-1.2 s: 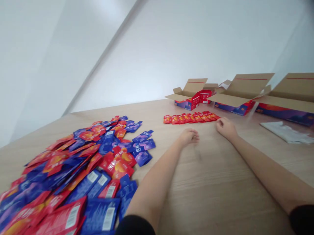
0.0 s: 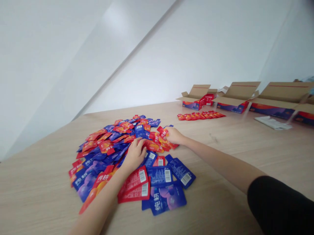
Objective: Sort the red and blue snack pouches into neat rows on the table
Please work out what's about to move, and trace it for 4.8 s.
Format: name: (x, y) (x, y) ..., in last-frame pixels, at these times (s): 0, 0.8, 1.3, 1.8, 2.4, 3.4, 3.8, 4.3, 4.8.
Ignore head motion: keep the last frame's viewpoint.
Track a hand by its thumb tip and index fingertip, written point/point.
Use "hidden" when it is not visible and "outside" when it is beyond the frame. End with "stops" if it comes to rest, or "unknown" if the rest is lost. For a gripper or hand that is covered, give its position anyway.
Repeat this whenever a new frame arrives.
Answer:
pair of red snack pouches: (162, 136) (209, 136) (224, 128) (245, 123) (239, 129) (221, 109) (218, 106) (219, 109) (225, 111)
left hand: (146, 147)/(148, 141) (218, 135)/(218, 140) (230, 137)/(229, 136) unknown
right hand: (165, 139)/(164, 136) (211, 125)/(210, 124) (228, 123)/(229, 118) (237, 123)/(228, 125) (246, 134)/(243, 132) (219, 110)/(222, 108) (218, 109)/(220, 107) (214, 108)/(220, 108) (223, 113)/(222, 109)

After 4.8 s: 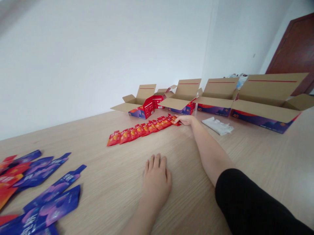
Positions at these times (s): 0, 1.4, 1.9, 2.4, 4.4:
red snack pouch: hidden hidden outside outside (98, 142)
left hand: (165, 168)/(165, 158) (168, 170)/(166, 159) (164, 182)/(162, 174) unknown
right hand: (173, 123)/(173, 116) (170, 120)/(171, 115) (158, 145)/(154, 141) (43, 204)/(57, 185) (155, 192)/(150, 199)

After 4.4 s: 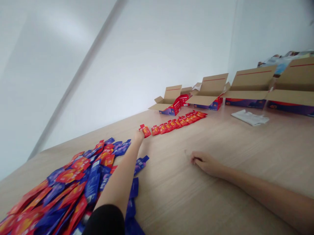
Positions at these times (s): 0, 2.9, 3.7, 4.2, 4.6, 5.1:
red snack pouch: (146, 131) (155, 130) stops
red snack pouch: hidden (118, 134) (149, 133) stops
left hand: (147, 132)/(144, 131) (119, 132)/(119, 133) (147, 133)/(144, 132) (130, 138)/(127, 136) unknown
right hand: (196, 161)/(192, 164) (203, 162)/(201, 165) (209, 162)/(206, 165) (209, 162)/(207, 165) (210, 161)/(208, 164) (198, 163)/(196, 167)

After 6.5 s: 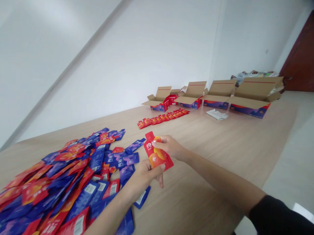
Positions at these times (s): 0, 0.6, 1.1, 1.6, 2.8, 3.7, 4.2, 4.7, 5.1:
red snack pouch: (158, 153) (143, 136) (139, 129) (136, 125) stops
red snack pouch: hidden hidden hidden hidden (112, 133) (170, 142) (145, 130) (137, 128) (132, 127)
left hand: (167, 164)/(162, 181) (142, 140)/(143, 143) unknown
right hand: (151, 144)/(154, 149) (162, 152)/(163, 154) (176, 156)/(175, 157) (177, 157)/(176, 159) (179, 140)/(170, 149) (169, 149)/(167, 151) (172, 162)/(170, 162) (174, 168)/(173, 170) (174, 167)/(174, 170)

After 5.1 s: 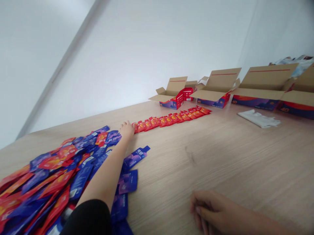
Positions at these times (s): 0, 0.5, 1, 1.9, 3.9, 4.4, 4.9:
red snack pouch: (102, 138) (102, 138) (102, 137) (195, 175) (135, 129) stops
red snack pouch: hidden hidden hidden hidden (54, 160) (53, 163) outside
left hand: (136, 126)/(131, 124) (137, 126)/(133, 123) (108, 136)/(100, 136) (208, 171)/(207, 175) unknown
right hand: (193, 212)/(193, 218) (191, 211)/(194, 220) (191, 209)/(195, 219) (217, 181)/(204, 181) (108, 147)/(104, 149) (62, 168)/(74, 160) (20, 164)/(28, 166)

